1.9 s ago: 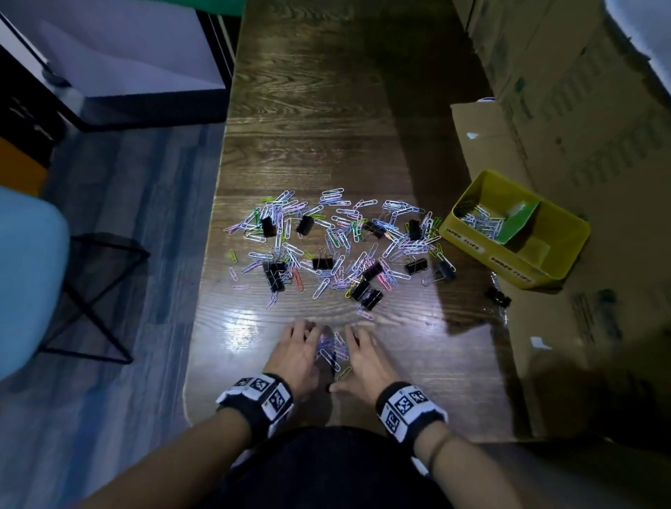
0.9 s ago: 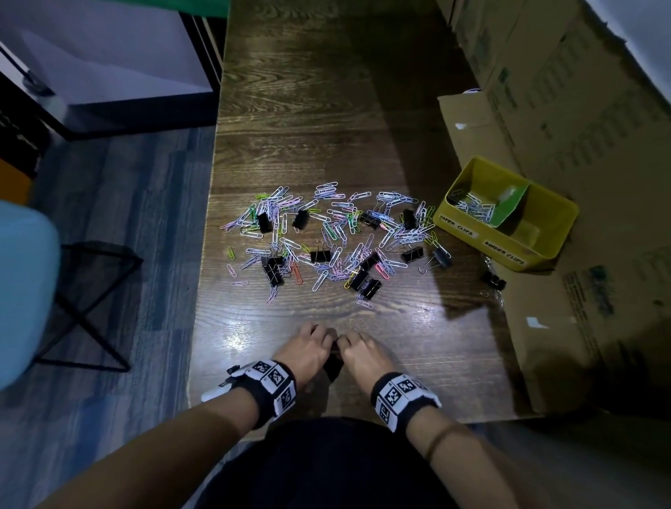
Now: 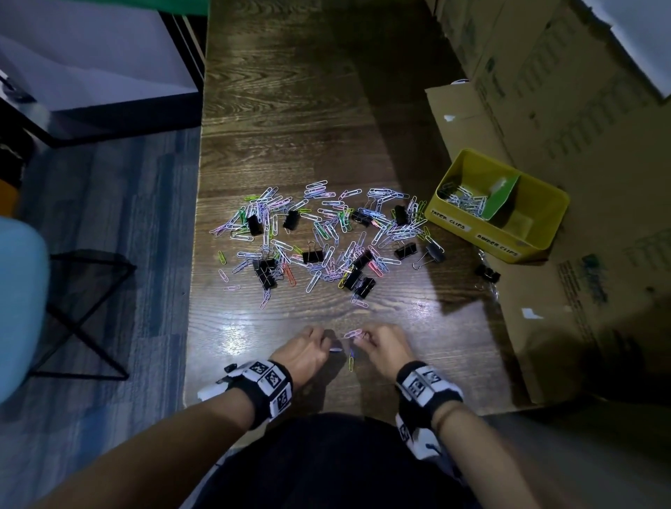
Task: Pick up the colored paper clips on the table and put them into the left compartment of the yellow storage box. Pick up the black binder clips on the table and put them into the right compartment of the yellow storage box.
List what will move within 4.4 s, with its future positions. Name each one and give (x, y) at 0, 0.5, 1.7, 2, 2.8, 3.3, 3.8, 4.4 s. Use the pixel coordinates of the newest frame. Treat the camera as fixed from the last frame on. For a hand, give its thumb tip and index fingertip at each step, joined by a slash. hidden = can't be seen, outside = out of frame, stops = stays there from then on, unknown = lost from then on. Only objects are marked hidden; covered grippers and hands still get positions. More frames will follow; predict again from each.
bunch of colored paper clips: (351, 336) (378, 321) (347, 351) (371, 331) (478, 180) hidden hidden hidden
left hand: (304, 378)/(309, 364) (330, 337)/(335, 333) (342, 352)/(341, 345) (338, 347)/(335, 341) (479, 172)/(472, 180) (400, 197)/(403, 194) (237, 257)/(245, 241) (260, 237)/(261, 219)
right hand: (357, 337)/(358, 333) (377, 334)/(377, 332) (368, 355)/(365, 362) (370, 332)/(376, 346) (487, 171)/(492, 174) (445, 176)/(439, 166) (279, 273)/(261, 248) (277, 281)/(262, 267)

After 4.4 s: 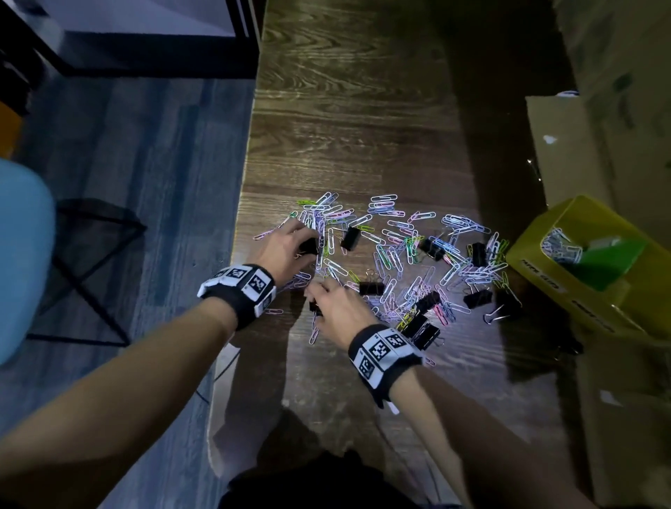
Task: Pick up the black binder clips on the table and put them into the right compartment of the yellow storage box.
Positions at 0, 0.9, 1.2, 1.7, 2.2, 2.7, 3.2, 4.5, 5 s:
black binder clip: (308, 247) (300, 170) stops
black binder clip: (350, 238) (350, 238) (350, 238) (359, 239) (371, 242) (382, 246) stops
black binder clips: (316, 303) (407, 264) (411, 269) (418, 278) stops
bunch of colored paper clips: hidden (326, 266) (321, 271) (320, 283) (330, 293) (341, 330) (326, 351) (332, 353) (405, 333)
left hand: (314, 257)/(317, 234) (326, 214)/(338, 189) (311, 256)/(318, 228) (304, 272)/(297, 243) (337, 272)/(338, 238) (331, 353)/(337, 315) (312, 345)/(303, 304) (313, 360)/(317, 350) (366, 330)/(358, 312)
right hand: (329, 315)/(313, 294) (406, 270)/(403, 255) (411, 276)/(409, 257) (353, 265)/(352, 226) (356, 277)/(365, 240) (363, 316)/(352, 278) (328, 375)/(329, 321) (358, 361)/(358, 347) (417, 343)/(425, 329)

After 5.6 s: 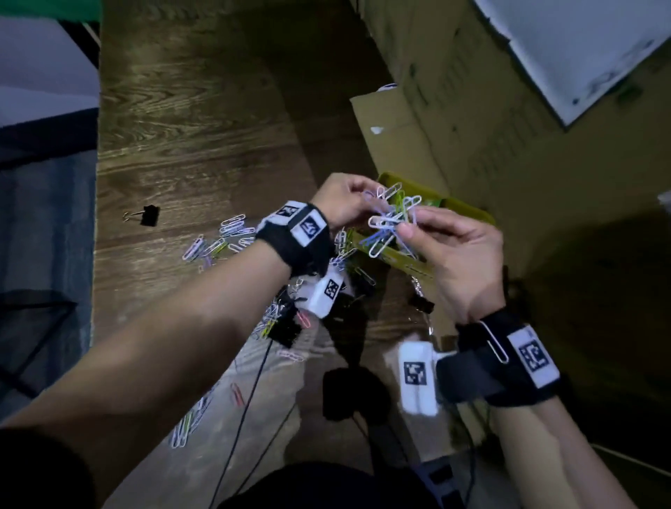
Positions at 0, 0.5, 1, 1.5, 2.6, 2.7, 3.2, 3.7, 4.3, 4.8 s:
bunch of colored paper clips: (389, 217) (393, 195) (393, 226) (393, 226) hidden hidden hidden hidden hidden hidden
bunch of colored paper clips: (191, 422) (191, 422) (191, 422) (207, 380) (215, 393) (219, 391) (221, 383) (221, 365) (366, 197) (402, 205)
left hand: (382, 211)/(384, 201) (354, 210)/(360, 207) (201, 315)/(205, 298) (202, 394)/(204, 355) (207, 417)/(209, 383) (205, 405)/(210, 385) (194, 387)/(202, 376) (190, 369)/(196, 364) (360, 216)/(361, 217) (370, 214)/(373, 216)
right hand: (397, 229)/(405, 219) (394, 197)/(400, 190) (330, 240)/(324, 220) (237, 417)/(234, 408) (223, 405)/(212, 377) (219, 403)/(213, 376) (231, 393)/(233, 370) (249, 377)/(244, 356) (366, 294)/(370, 269) (397, 213)/(403, 195)

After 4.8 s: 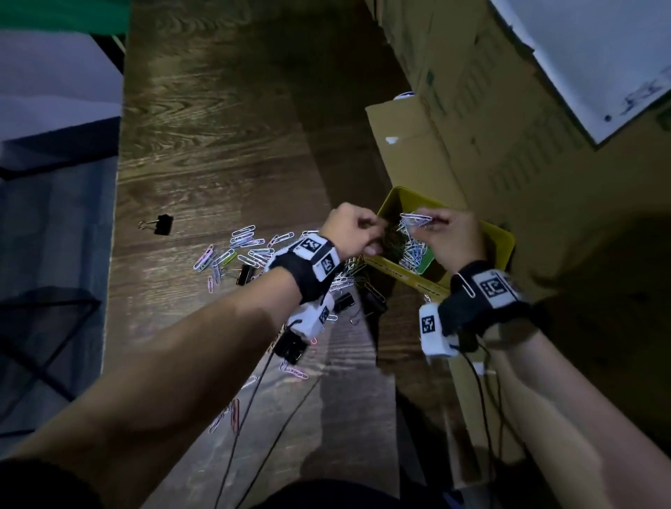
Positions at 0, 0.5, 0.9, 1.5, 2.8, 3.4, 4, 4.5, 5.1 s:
bunch of colored paper clips: (415, 220) (404, 241) (404, 241) hidden hidden hidden hidden hidden hidden
bunch of colored paper clips: (211, 408) (211, 408) (221, 406) (208, 411) (216, 394) (256, 324) (418, 218) (406, 230) (392, 243)
left hand: (380, 230)/(384, 232) (209, 316)/(214, 314) (220, 404)/(232, 373) (223, 421)/(217, 367) (208, 405)/(214, 383) (257, 321)/(266, 298) (402, 220)/(408, 213) (267, 281)/(269, 281) (227, 438)/(235, 401)
right hand: (409, 230)/(416, 211) (326, 267)/(323, 258) (254, 414)/(240, 391) (229, 415)/(222, 369) (239, 389)/(249, 374) (288, 342)/(287, 332) (423, 217)/(424, 217) (351, 256)/(345, 247) (247, 418)/(243, 395)

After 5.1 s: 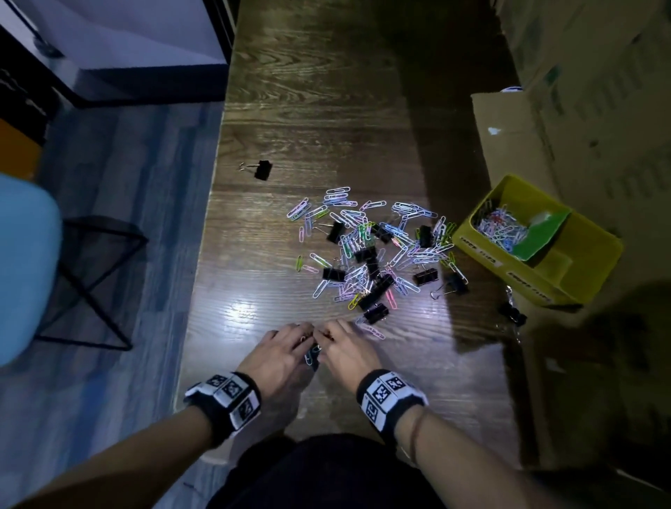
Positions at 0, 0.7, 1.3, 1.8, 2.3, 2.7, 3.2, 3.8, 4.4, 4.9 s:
black binder clip: (335, 232) (335, 232) (335, 232) (335, 232) (335, 232) (335, 232) (338, 228) (341, 223) (305, 206) hidden
small bunch of colored paper clips: (312, 355) (318, 350) (282, 320) (276, 345) (294, 357) (388, 288) (515, 194) hidden hidden hidden
left hand: (307, 376)/(313, 345) (286, 375)/(298, 358) (275, 328)/(279, 324) (285, 357)/(279, 345) (296, 354)/(291, 341) (325, 292)/(322, 297) (522, 200)/(509, 216) (346, 227)/(355, 213) (309, 210)/(317, 204) (340, 277)/(335, 272)
right hand: (324, 363)/(320, 343) (346, 376)/(340, 356) (344, 336)/(335, 334) (304, 350)/(321, 354) (317, 358)/(317, 353) (410, 289)/(399, 309) (522, 199)/(509, 200) (432, 219)/(425, 217) (371, 255)/(359, 244) (397, 238)/(387, 235)

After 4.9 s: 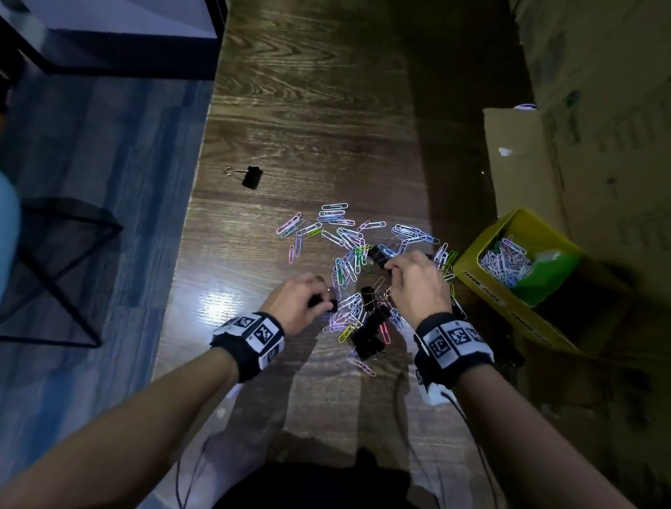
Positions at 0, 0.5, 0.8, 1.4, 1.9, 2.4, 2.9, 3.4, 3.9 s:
black binder clip: (323, 302) (297, 204) (300, 209) (306, 218) stops
black binder clip: (369, 347) (369, 347) (369, 347) (369, 347) (369, 347) (367, 344) (378, 345) (401, 346) (411, 370)
bunch of colored paper clips: (343, 289) (343, 289) (343, 289) (346, 287) (347, 302) (333, 302) (349, 309) (340, 342) (324, 348)
left hand: (332, 308)/(327, 300) (292, 199)/(287, 196) (334, 206)/(334, 188) (333, 288)/(342, 261) (344, 311)/(354, 282) (315, 300)/(315, 267) (348, 327)/(347, 289) (347, 363)/(360, 332) (325, 350)/(321, 310)
right hand: (398, 269)/(386, 264) (373, 292)/(384, 295) (400, 290)/(405, 295) (374, 289)/(386, 254) (376, 319)/(379, 279) (363, 352)/(368, 312) (386, 368)/(377, 323) (399, 374)/(402, 354) (325, 392)/(339, 340)

